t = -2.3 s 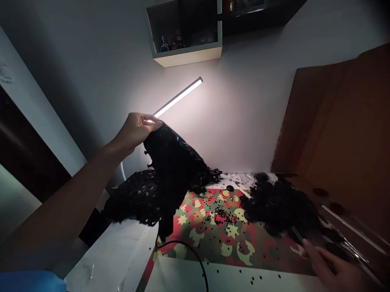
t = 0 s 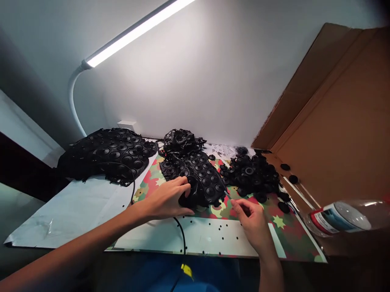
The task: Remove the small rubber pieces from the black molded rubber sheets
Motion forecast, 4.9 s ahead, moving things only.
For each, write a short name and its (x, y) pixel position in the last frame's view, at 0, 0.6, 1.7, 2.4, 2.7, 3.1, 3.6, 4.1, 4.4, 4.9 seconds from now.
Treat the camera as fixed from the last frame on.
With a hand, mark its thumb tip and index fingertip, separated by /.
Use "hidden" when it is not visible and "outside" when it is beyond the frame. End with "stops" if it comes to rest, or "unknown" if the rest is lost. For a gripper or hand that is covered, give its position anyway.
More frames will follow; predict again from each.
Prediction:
black molded rubber sheet: (194, 180) (193, 181) (174, 193) (176, 184) stops
left hand: (190, 210)/(185, 199) (166, 196)/(171, 201) (213, 201)/(215, 198) (217, 210)/(224, 194) (216, 213)/(223, 196) stops
right hand: (231, 200)/(231, 212) (231, 200)/(234, 214) (228, 189)/(235, 206) (226, 191)/(227, 202) (227, 192)/(228, 201) (227, 195)/(230, 204) (228, 193)/(228, 201) (225, 197)/(227, 208) (232, 195)/(232, 203) (228, 193)/(231, 208)

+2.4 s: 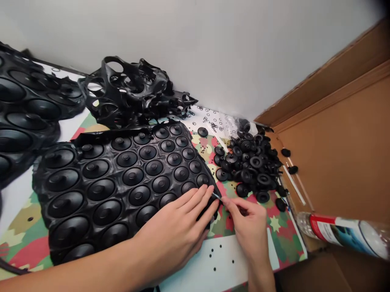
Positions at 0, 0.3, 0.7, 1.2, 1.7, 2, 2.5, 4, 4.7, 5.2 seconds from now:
metal tweezers: (222, 200) (223, 201) (223, 202) (222, 200) (224, 209) (233, 205) (224, 204) (244, 184) (219, 188) (218, 195)
right hand: (223, 198)/(221, 209) (224, 199)/(222, 206) (224, 203)/(224, 210) (226, 200)/(223, 208) (223, 210)/(222, 221) (232, 205)/(230, 213) (227, 203)/(227, 221) (244, 184)/(243, 193) (218, 186)/(219, 204) (219, 191)/(220, 210)

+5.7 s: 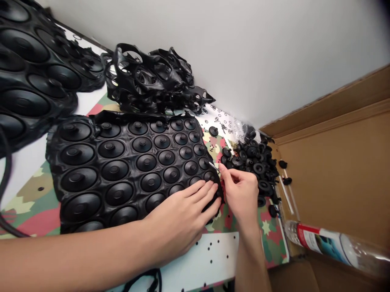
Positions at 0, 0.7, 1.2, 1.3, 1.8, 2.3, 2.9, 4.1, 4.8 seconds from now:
metal tweezers: (217, 170) (229, 190) (217, 153) (214, 153) (213, 154) (223, 159) (211, 138) (207, 135) (211, 128)
left hand: (209, 225)/(219, 199) (209, 227)/(221, 198) (209, 227)/(219, 200) (209, 228)/(219, 201) (210, 175)/(200, 169) (205, 173)/(201, 162) (202, 163)/(199, 141) (202, 166)/(200, 140) (202, 167)/(200, 141)
right hand: (220, 165)/(226, 188) (227, 179)/(227, 203) (218, 151)/(223, 171) (215, 149)/(219, 168) (215, 150)/(217, 167) (221, 150)/(222, 172) (213, 135)/(220, 156) (205, 131)/(215, 151) (208, 124)/(216, 145)

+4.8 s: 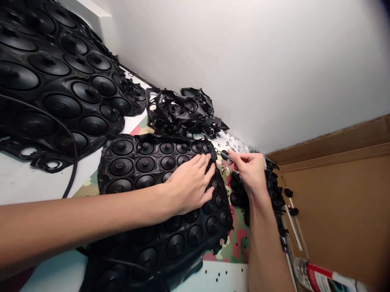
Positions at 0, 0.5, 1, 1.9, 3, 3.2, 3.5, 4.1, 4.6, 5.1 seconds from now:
metal tweezers: (227, 155) (221, 150) (233, 151) (222, 166) (210, 150) (211, 150) (218, 143) (217, 160) (214, 160) (217, 175)
left hand: (216, 189)/(215, 164) (215, 189)/(215, 164) (216, 188)/(215, 165) (214, 188)/(213, 167) (213, 188)/(213, 162) (214, 189)/(214, 162) (214, 188)/(215, 161) (206, 193)/(208, 161) (207, 192)/(205, 161) (208, 193)/(209, 165)
right hand: (226, 151)/(231, 170) (218, 147)/(220, 161) (234, 142)/(231, 156) (221, 163)/(228, 178) (211, 148)/(211, 159) (211, 149)/(211, 159) (220, 143)/(218, 156) (219, 158)/(228, 173) (215, 158)/(230, 174) (218, 170)/(223, 182)

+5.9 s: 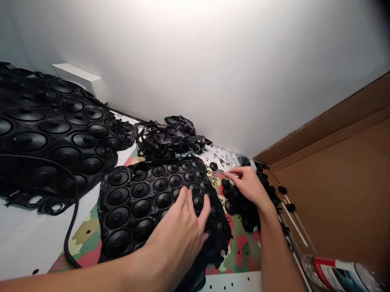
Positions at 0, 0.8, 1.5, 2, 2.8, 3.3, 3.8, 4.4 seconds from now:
metal tweezers: (224, 173) (216, 200) (208, 188) (206, 189) (206, 188) (206, 189) (206, 189) (204, 198)
left hand: (205, 231)/(209, 196) (215, 245)/(211, 208) stops
right hand: (224, 172)/(228, 182) (218, 199)/(220, 209) (210, 186)/(209, 193) (208, 187)/(207, 191) (209, 186)/(209, 192) (208, 187)/(208, 196) (208, 187)/(208, 193) (204, 195)/(205, 206)

